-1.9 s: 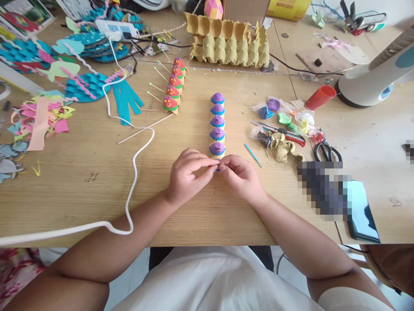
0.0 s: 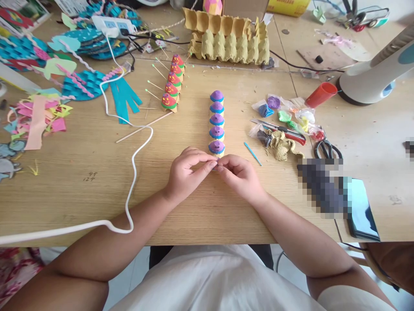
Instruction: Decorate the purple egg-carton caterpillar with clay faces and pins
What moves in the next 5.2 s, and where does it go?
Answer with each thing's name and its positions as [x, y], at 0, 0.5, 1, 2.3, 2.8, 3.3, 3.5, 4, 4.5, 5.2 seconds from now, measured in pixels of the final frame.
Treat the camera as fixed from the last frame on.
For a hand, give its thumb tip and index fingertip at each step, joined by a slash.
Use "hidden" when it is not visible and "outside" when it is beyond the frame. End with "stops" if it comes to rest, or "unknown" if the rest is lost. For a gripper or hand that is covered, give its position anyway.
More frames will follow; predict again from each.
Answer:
small piece of black clay: [217, 161] [217, 161] [218, 162] [236, 136] [225, 117] [221, 122] [221, 121] [221, 121] [222, 121] [226, 118]
left hand: [215, 161]/[216, 162] [215, 161]/[217, 162] [215, 162]/[219, 162] [202, 147]/[207, 146] [205, 119]/[210, 113] [211, 114]/[220, 110] [213, 114]/[221, 111] [215, 116]/[222, 112] [219, 119]/[221, 112] [216, 110]/[219, 109]
right hand: [215, 167]/[216, 169] [217, 167]/[217, 168] [218, 166]/[219, 168] [233, 134]/[238, 146] [222, 114]/[230, 124] [220, 121]/[225, 128] [220, 120]/[225, 128] [220, 120]/[225, 128] [220, 119]/[225, 128] [222, 115]/[228, 124]

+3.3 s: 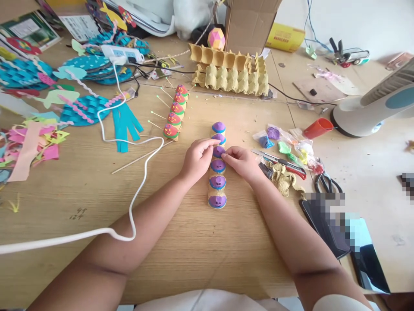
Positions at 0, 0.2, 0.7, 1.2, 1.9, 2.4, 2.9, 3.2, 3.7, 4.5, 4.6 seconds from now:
small piece of black clay: [221, 155] [221, 153] [221, 153] [222, 153] [226, 151] [224, 151] [223, 153] [222, 152] [222, 153] [226, 147] [227, 145]
left hand: [211, 146]/[220, 142] [213, 146]/[221, 143] [215, 148]/[222, 144] [219, 151]/[222, 144] [217, 144]/[220, 142] [215, 146]/[218, 142] [216, 148]/[219, 143] [217, 148]/[220, 143] [216, 146]/[220, 143] stops
right hand: [220, 154]/[225, 160] [221, 153]/[225, 160] [221, 153]/[225, 160] [220, 152]/[225, 160] [222, 149]/[228, 156] [221, 150]/[226, 155] [225, 155]/[222, 156] [225, 156]/[222, 156] [225, 155]/[222, 157] [226, 149]/[226, 150] [227, 146]/[226, 147]

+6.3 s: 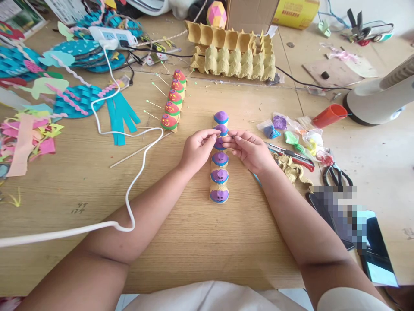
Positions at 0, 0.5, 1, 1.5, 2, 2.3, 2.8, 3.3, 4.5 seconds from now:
right hand: [233, 137]/[229, 134] [232, 137]/[230, 134] [232, 137]/[228, 135] [234, 133]/[234, 137] [235, 135]/[233, 139] [235, 135]/[231, 136] [235, 136]/[232, 138] [236, 137]/[238, 134] [236, 135]/[237, 134]

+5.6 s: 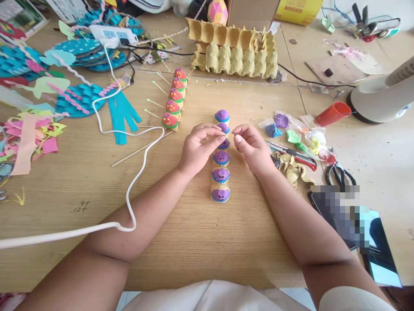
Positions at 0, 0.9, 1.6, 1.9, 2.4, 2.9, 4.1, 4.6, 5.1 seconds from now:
small piece of black clay: [232, 133] [229, 138] [228, 141] [227, 142] [230, 143] [227, 139] hidden [232, 145] [228, 144]
left hand: [225, 136]/[224, 136] [226, 136]/[224, 135] [224, 132]/[222, 136] [227, 137]/[224, 140] [222, 131]/[221, 136] [222, 130]/[220, 135] [213, 126]/[218, 131] [220, 134]/[222, 130] [220, 135]/[224, 131]
right hand: [234, 135]/[233, 134] [232, 137]/[230, 143] [228, 141]/[230, 147] [226, 148]/[229, 152] [230, 143]/[232, 150] [228, 144]/[226, 140] [243, 131]/[245, 149] [240, 130]/[240, 139] [234, 140]/[234, 148]

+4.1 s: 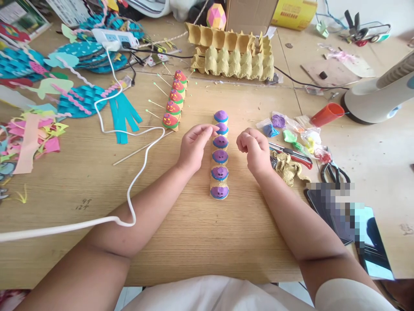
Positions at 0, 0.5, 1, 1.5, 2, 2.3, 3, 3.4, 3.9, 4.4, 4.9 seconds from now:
small piece of black clay: hidden [231, 144] [227, 143] [225, 143] [225, 143] [225, 142] [224, 142] [224, 142] [221, 144] stops
left hand: [212, 125]/[217, 130] [219, 133]/[221, 130] [219, 135]/[223, 131] [218, 136]/[224, 133] [219, 136]/[224, 134] [220, 137]/[225, 134] [219, 137]/[225, 135] [219, 136]/[225, 135] [212, 129]/[218, 127] [214, 133]/[221, 128] [211, 180]/[218, 175]
right hand: [241, 130]/[243, 148] [238, 129]/[239, 138] [233, 138]/[233, 146] [225, 143]/[231, 145] [227, 143]/[231, 147] [226, 142]/[231, 147] [226, 142]/[232, 148] [225, 142]/[233, 148] [231, 130]/[235, 135] [236, 127]/[239, 146] [234, 188]/[241, 200]

